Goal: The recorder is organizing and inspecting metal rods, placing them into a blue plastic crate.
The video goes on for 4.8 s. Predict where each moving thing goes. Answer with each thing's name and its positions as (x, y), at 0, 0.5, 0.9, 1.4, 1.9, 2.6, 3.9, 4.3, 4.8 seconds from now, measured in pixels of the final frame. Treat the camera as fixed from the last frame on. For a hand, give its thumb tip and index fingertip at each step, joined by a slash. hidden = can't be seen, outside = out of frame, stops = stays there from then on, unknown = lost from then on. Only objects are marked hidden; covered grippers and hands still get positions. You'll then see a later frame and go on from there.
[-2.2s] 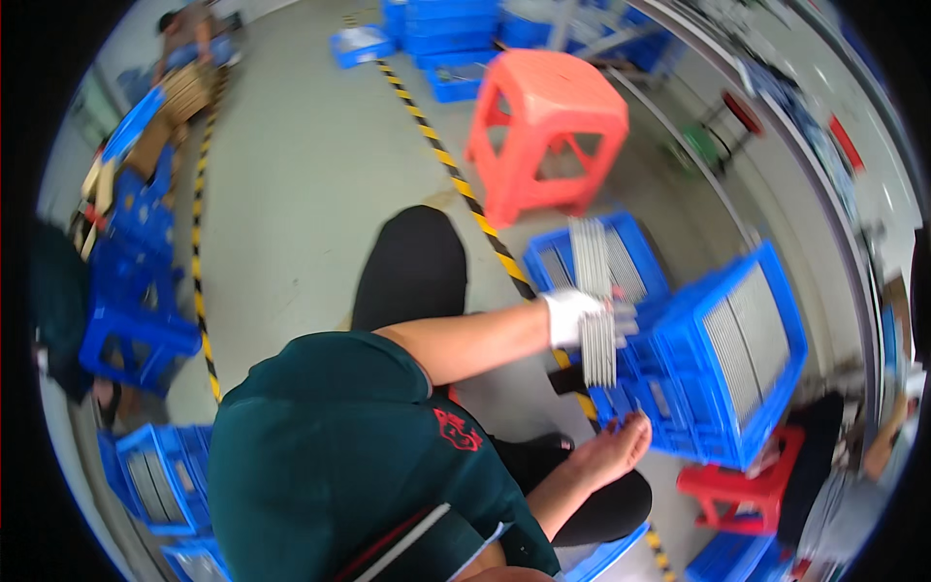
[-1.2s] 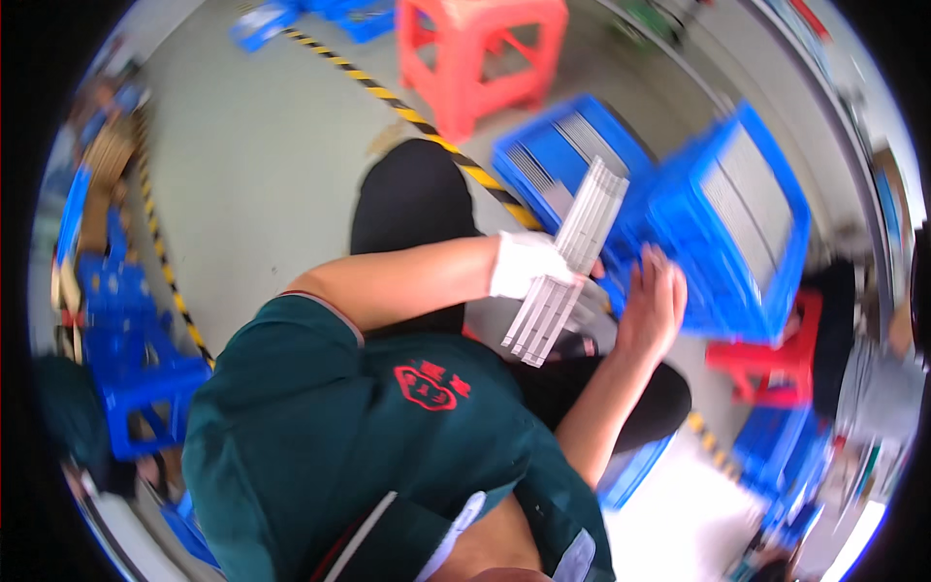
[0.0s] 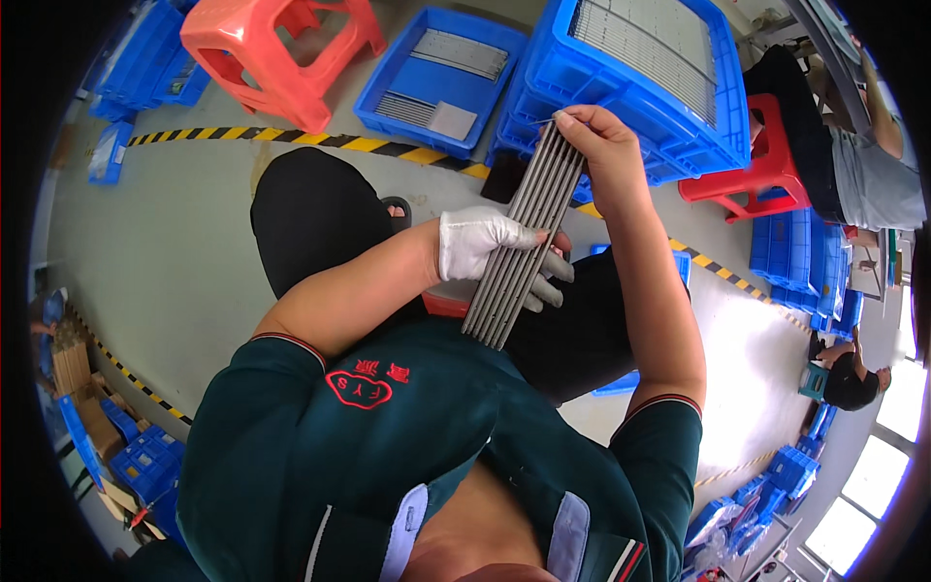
left hand: (544, 232)/(565, 248) (554, 242)/(573, 260) (556, 242)/(573, 261) (548, 233)/(567, 248) (547, 234)/(567, 248) (545, 234)/(562, 243) (546, 228)/(564, 235) stops

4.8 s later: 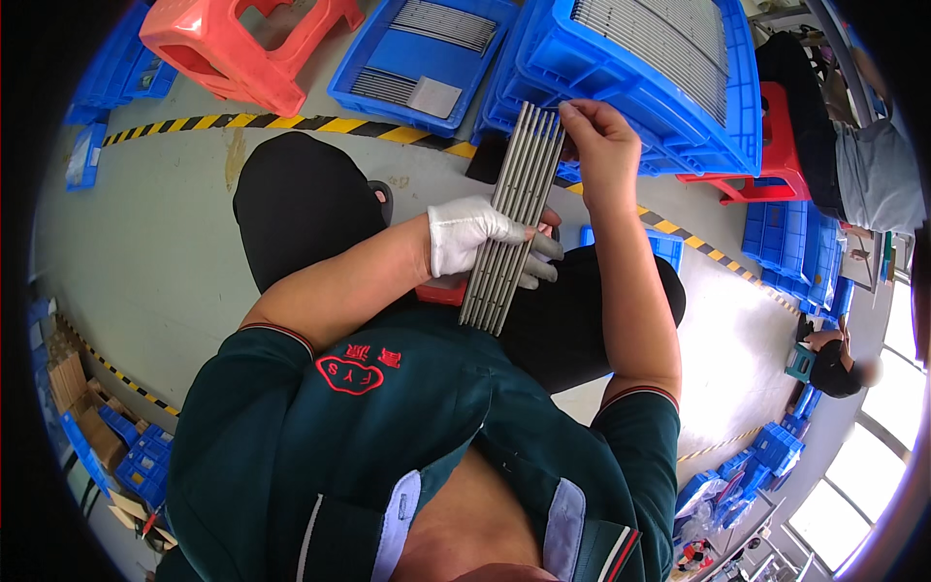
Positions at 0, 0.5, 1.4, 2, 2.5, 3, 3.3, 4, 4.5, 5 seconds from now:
bundle of metal rods: (512, 220) (514, 217) (487, 184) (489, 184) (490, 187) stops
small thin metal pin: (553, 109) (552, 106) (502, 163) (508, 160) (496, 161) (506, 156) (490, 159) (502, 155) (497, 158) (488, 159)
left hand: (534, 229)/(552, 223) (537, 226)/(553, 222) (511, 195)/(517, 184) (514, 193)/(521, 179) (512, 197)/(523, 185) (515, 198)/(525, 184) (513, 198)/(524, 186) (510, 191)/(529, 180) (514, 196)/(530, 187) (515, 200)/(529, 183)
right hand: (564, 107)/(561, 107) (566, 103)/(564, 103) (521, 168)/(520, 162) (528, 157)/(530, 154) (519, 165)/(515, 156) (521, 162)/(524, 155) (513, 162)/(510, 155) (520, 155)/(521, 147) (517, 161)/(517, 151) (509, 163)/(511, 154)

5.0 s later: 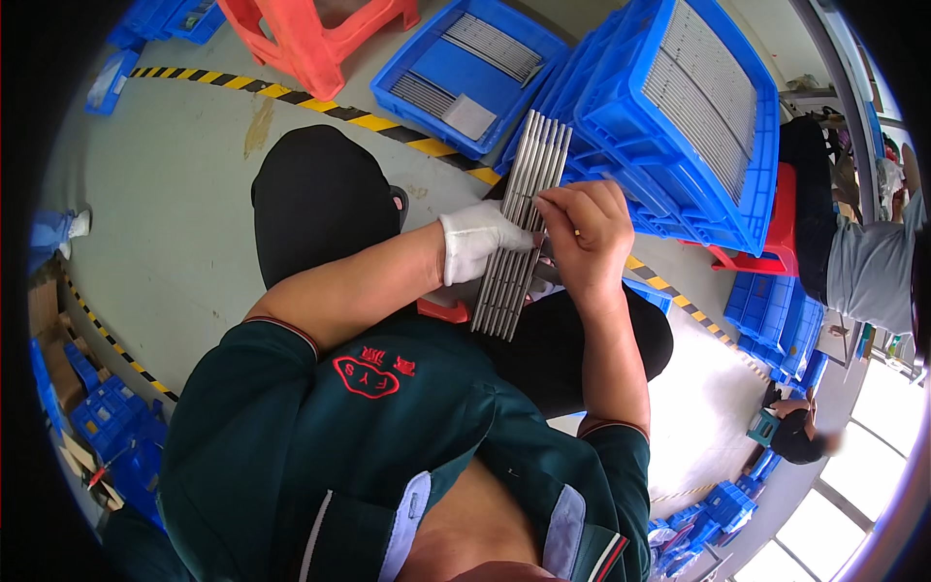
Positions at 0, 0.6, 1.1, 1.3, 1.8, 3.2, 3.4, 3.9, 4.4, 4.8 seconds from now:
bundle of metal rods: (522, 226) (522, 227) (524, 228) (522, 227) (520, 227) (523, 228) (511, 202) (503, 191) stops
small thin metal pin: (528, 196) (526, 199) (528, 196) (525, 197) (531, 195) (521, 196) (554, 207) (530, 203) (519, 203) (521, 201)
left hand: (540, 238)/(553, 225) (543, 242)/(556, 229) (544, 237)/(557, 225) (538, 244)/(555, 226) (539, 237)/(554, 228) (540, 247)/(556, 234) (533, 191)/(551, 198) (517, 167)/(533, 177) (524, 179)/(535, 178) (520, 172)/(536, 179)
right hand: (546, 204)/(551, 197) (544, 209)/(549, 199) (545, 205)/(550, 198) (542, 209)/(546, 201) (547, 209)/(550, 202) (535, 211)/(540, 206) (572, 207)/(576, 202) (548, 210)/(551, 203) (538, 209)/(541, 204) (536, 208)/(540, 203)

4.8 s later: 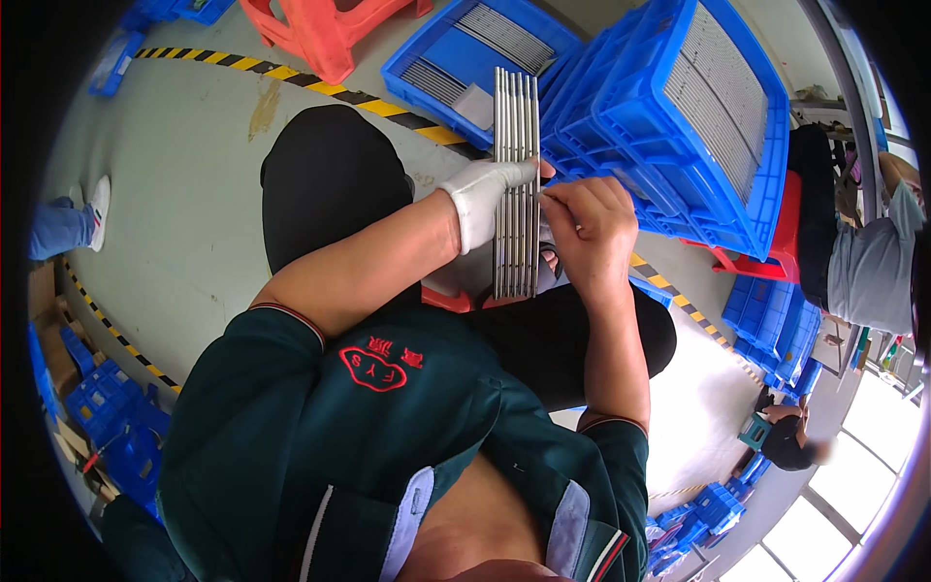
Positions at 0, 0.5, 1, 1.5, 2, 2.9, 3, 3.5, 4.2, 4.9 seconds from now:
bundle of metal rods: (516, 183) (518, 183) (519, 183) (521, 183) (520, 183) (521, 185) (521, 185) (521, 185) (522, 184) (505, 154)
small thin metal pin: (535, 194) (536, 192) (522, 192) (529, 192) (528, 192) (519, 193) (519, 192) (517, 194) (516, 191) (518, 208)
left hand: (534, 164)/(549, 173) (536, 163)/(550, 174) (536, 164)/(551, 171) (535, 156)/(555, 172) (533, 155)/(554, 171) (535, 152)/(555, 169) (534, 152)/(556, 170) (534, 152)/(556, 169) (536, 151)/(558, 169) (530, 127)/(549, 134)
right hand: (550, 201)/(555, 197) (552, 200)/(558, 196) (542, 199)/(545, 194) (544, 200)/(551, 193) (544, 202)/(549, 195) (535, 202)/(542, 193) (536, 203)/(543, 194) (534, 200)/(541, 193) (531, 199)/(538, 191) (540, 214)/(546, 204)

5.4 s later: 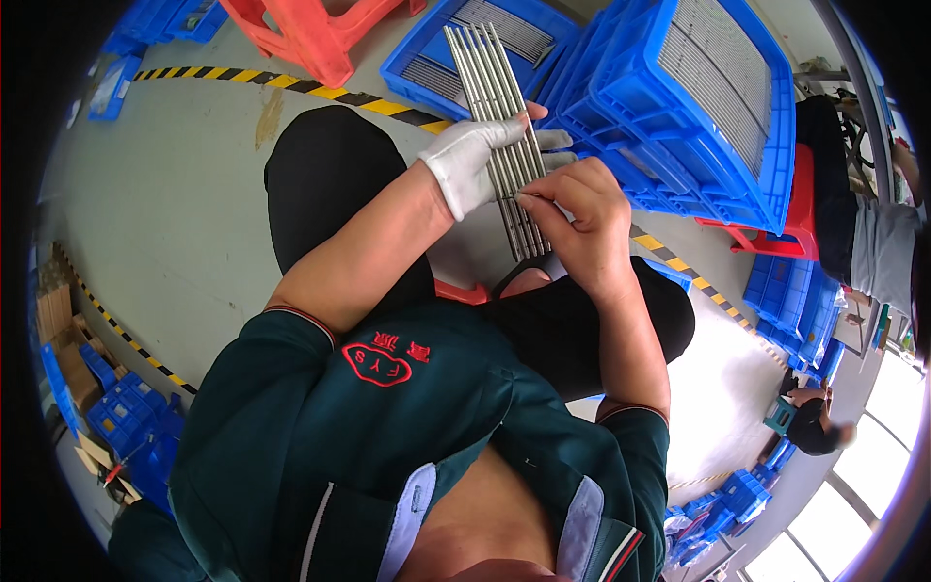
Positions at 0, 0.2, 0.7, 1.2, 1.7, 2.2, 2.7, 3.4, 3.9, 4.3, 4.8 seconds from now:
small thin metal pin: (511, 196) (508, 198) (506, 200) (510, 199) (522, 191) (511, 196) (528, 190) (531, 189) (532, 188) (538, 187) (544, 185)
left hand: (526, 111)/(547, 113) (522, 113)/(540, 113) (524, 114)/(542, 116) (526, 115)/(544, 117) (525, 114)/(543, 115) (525, 115)/(543, 118) (523, 115)/(541, 116) (521, 121)/(535, 120) (518, 123)/(531, 122) stops
right hand: (534, 199)/(537, 189) (530, 200)/(533, 190) (531, 202)/(532, 193) (533, 201)/(537, 193) (545, 195)/(549, 188) (537, 198)/(539, 190) (547, 194)/(551, 187) (552, 191)/(557, 186) (553, 192)/(556, 187) (555, 193)/(560, 186) (565, 191)/(568, 184)

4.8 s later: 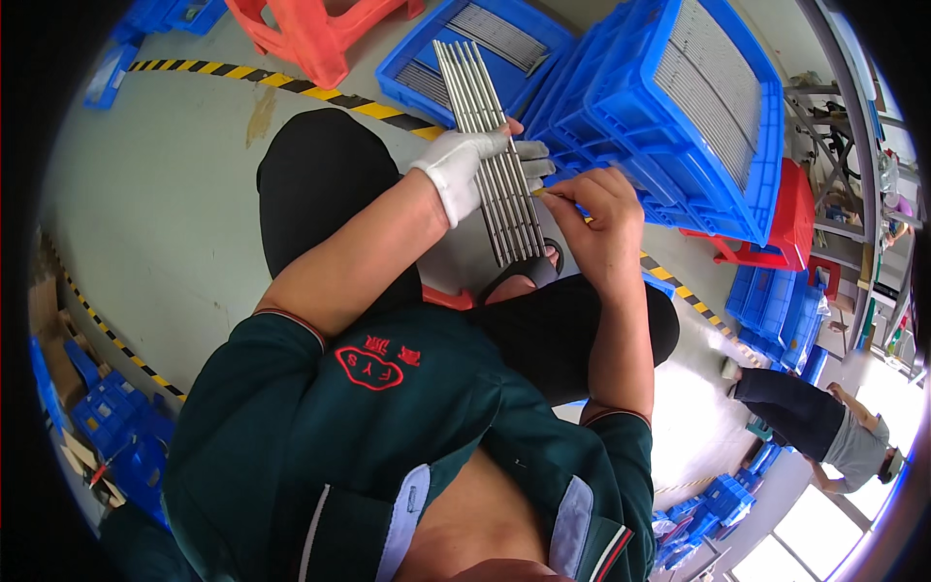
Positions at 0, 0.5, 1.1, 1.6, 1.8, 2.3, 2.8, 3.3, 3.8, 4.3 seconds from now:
bundle of metal rods: (492, 153) (496, 149) (487, 161) (746, 38) (751, 103) (689, 86) (681, 92) hidden hidden hidden
small thin metal pin: (535, 195) (533, 192) (543, 198) (588, 283) (599, 288) (616, 327) (619, 329) (615, 330) stops
left hand: (508, 128)/(520, 129) (507, 127)/(520, 129) (502, 142)/(505, 140) (780, 76)/(742, 57) (761, 127)/(749, 100) (696, 101)/(696, 84) (715, 122)/(722, 86) (713, 135)/(717, 98) (700, 154)/(711, 123) (736, 133)/(729, 107)
right hand: (556, 201)/(559, 194) (551, 203)/(554, 194) (559, 213)/(567, 209) (597, 289)/(608, 290) (605, 298)/(616, 300) (616, 332)/(630, 331) (616, 334)/(632, 332) unknown

